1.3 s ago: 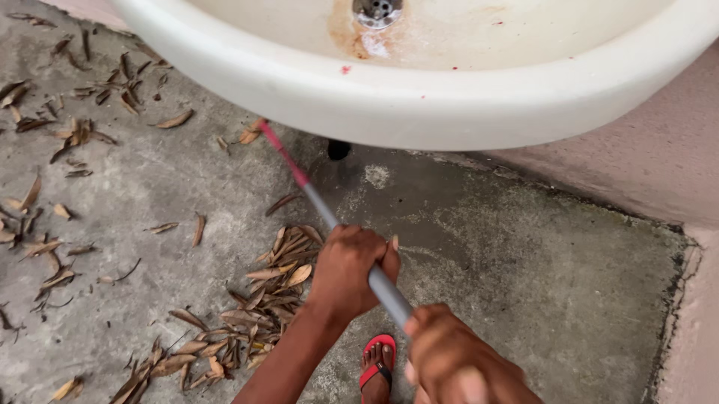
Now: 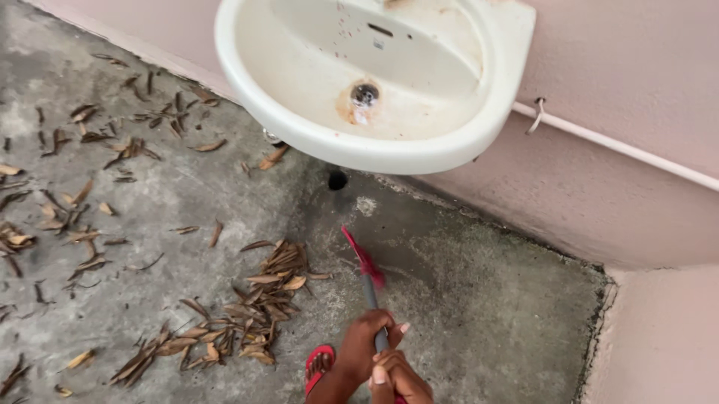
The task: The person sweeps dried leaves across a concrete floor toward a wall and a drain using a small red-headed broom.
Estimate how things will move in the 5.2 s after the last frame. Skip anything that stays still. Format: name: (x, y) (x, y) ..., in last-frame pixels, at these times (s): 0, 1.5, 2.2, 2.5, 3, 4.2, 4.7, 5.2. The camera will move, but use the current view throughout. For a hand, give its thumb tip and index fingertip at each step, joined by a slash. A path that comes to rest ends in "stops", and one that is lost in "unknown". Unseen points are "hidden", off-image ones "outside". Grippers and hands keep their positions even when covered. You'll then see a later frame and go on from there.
pink-red broom with grey handle: (371, 294) (237, 285) (240, 262) (242, 291) (164, 280) (109, 280) (156, 281) (91, 276)
pile of dried leaves: (256, 309) (188, 315) (152, 305) (152, 305) (101, 312) (8, 308) (11, 298) (25, 287)
left hand: (403, 332)/(386, 337) (288, 329)/(285, 326) (296, 307)/(291, 302) (278, 336)/(279, 332) (235, 317)/(233, 313) (196, 310)/(188, 309) (215, 302)/(203, 309) (176, 275)/(166, 288)
right hand: (380, 364)/(377, 385) (300, 326)/(281, 353) (310, 336)/(288, 359) (262, 347)/(251, 350) (236, 327)/(216, 358) (170, 314)/(158, 355) (146, 315)/(144, 335) (114, 287)/(127, 307)

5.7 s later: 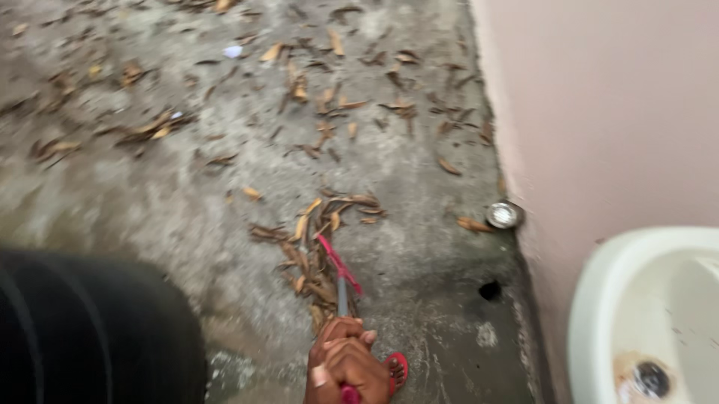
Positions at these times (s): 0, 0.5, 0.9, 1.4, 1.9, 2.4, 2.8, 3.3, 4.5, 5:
pink-red broom with grey handle: (343, 301) outside outside (311, 372) (291, 344) (325, 343) (316, 315) (301, 359) (259, 379) (259, 338)
pile of dried leaves: (317, 252) (279, 306) (279, 306) (294, 261) (307, 247) (313, 245) (316, 233) (314, 229) (314, 229) (283, 241)
left hand: (357, 341)/(353, 341) outside outside outside outside outside outside outside outside outside
right hand: (321, 365)/(336, 385) outside outside outside outside outside/(322, 399) (318, 372)/(307, 365) outside outside (268, 399)/(255, 391)

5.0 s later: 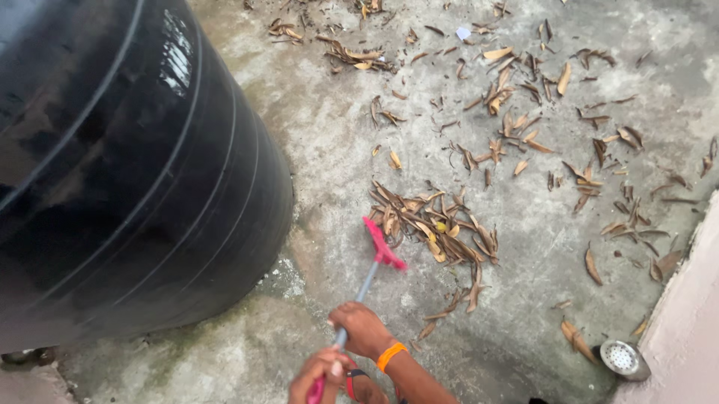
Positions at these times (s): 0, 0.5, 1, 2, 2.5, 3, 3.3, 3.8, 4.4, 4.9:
pink-red broom with grey handle: (365, 287) (315, 252) (381, 235) (394, 196) (385, 231) (389, 185) (350, 202) (365, 183) (351, 198) (335, 176)
pile of dried leaves: (433, 227) (429, 219) (444, 199) (471, 168) (442, 217) stops
left hand: (337, 366)/(336, 372) (333, 291)/(326, 310) (377, 285)/(375, 293) (396, 250)/(396, 256) (412, 283)/(407, 288) (410, 231)/(402, 241) (400, 243)/(390, 251) (378, 235)/(373, 242) (354, 235)/(353, 239) (366, 209)/(360, 215)
right hand: (337, 337)/(334, 322) (298, 287)/(298, 280) (357, 282)/(362, 269) (370, 239)/(368, 229) (380, 274)/(374, 266) (371, 229)/(367, 218) (352, 246)/(346, 238) (346, 230)/(345, 220) (342, 238)/(341, 235) (330, 215)/(326, 211)

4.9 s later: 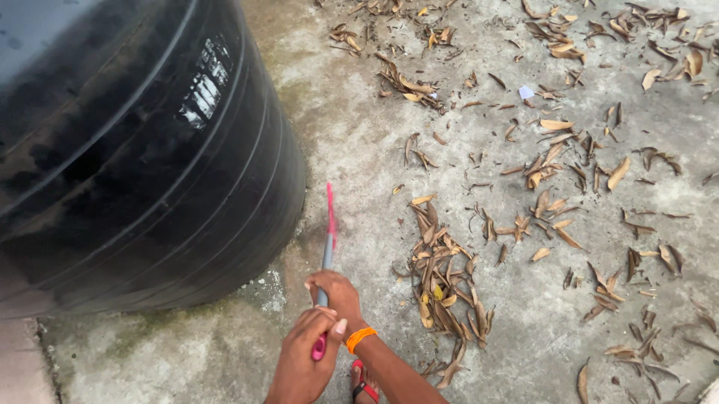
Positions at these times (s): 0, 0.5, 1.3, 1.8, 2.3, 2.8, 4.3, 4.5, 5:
pink-red broom with grey handle: (327, 258) (378, 257) (357, 206) (382, 184) (409, 208) (482, 188) (448, 266) (465, 290) (435, 272)
pile of dried leaves: (442, 283) (442, 283) (442, 283) (442, 283) (451, 249) (489, 249) (503, 201) stops
left hand: (341, 324)/(334, 325) (343, 314)/(344, 320) (338, 257)/(332, 258) (345, 224)/(341, 227) (378, 238)/(375, 237) (429, 223)/(457, 195) (421, 310)/(419, 304) (435, 331)/(437, 326) (412, 312)/(414, 309)
right hand: (313, 289)/(310, 283) (349, 289)/(346, 280) (339, 238)/(338, 232) (353, 215)/(354, 204) (377, 233)/(378, 226) (458, 205)/(467, 199) (405, 313)/(394, 308) (418, 301)/(405, 303) (422, 299)/(414, 294)

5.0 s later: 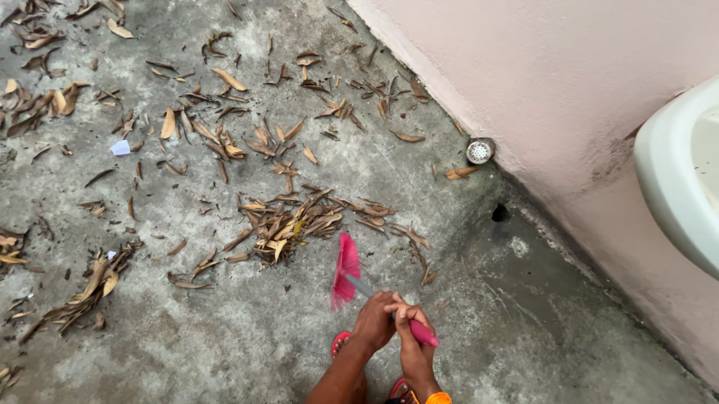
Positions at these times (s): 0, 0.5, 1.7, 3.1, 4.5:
pink-red broom with grey handle: (366, 290) (395, 272) (357, 280) (344, 276) (505, 326)
pile of dried leaves: (290, 222) (290, 222) (290, 222) (275, 219) (309, 220)
left hand: (403, 309)/(400, 306) (447, 297)/(436, 301) (393, 310)/(393, 304) (385, 306)/(391, 297) (560, 387)/(558, 381)
right hand: (400, 310)/(395, 318) (434, 308)/(431, 318) (379, 310)/(377, 318) (399, 309)/(394, 315) (583, 401)/(573, 397)

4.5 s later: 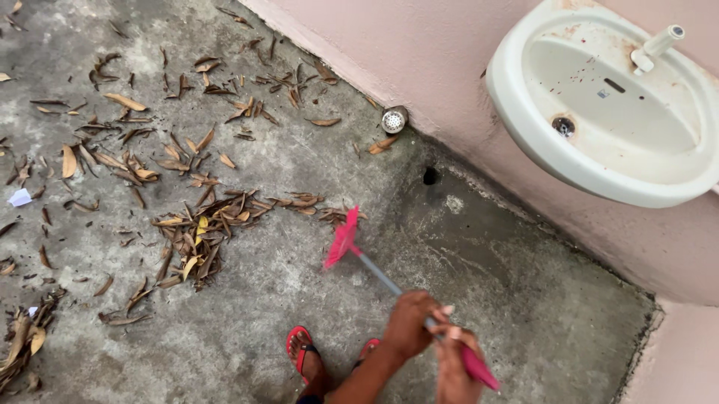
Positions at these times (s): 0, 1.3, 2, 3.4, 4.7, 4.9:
pink-red broom with grey handle: (385, 281) (423, 299) (419, 287) (407, 259) (368, 205) (351, 215)
left hand: (444, 325)/(440, 320) (454, 356)/(454, 351) (464, 344)/(448, 344) (434, 311)/(435, 304) (408, 240)/(390, 246) (385, 241)/(369, 249)
right hand: (455, 333)/(449, 331) (481, 364)/(463, 373) (489, 375)/(475, 377) (443, 313)/(428, 314) (392, 243)/(386, 251) (367, 244)/(361, 252)

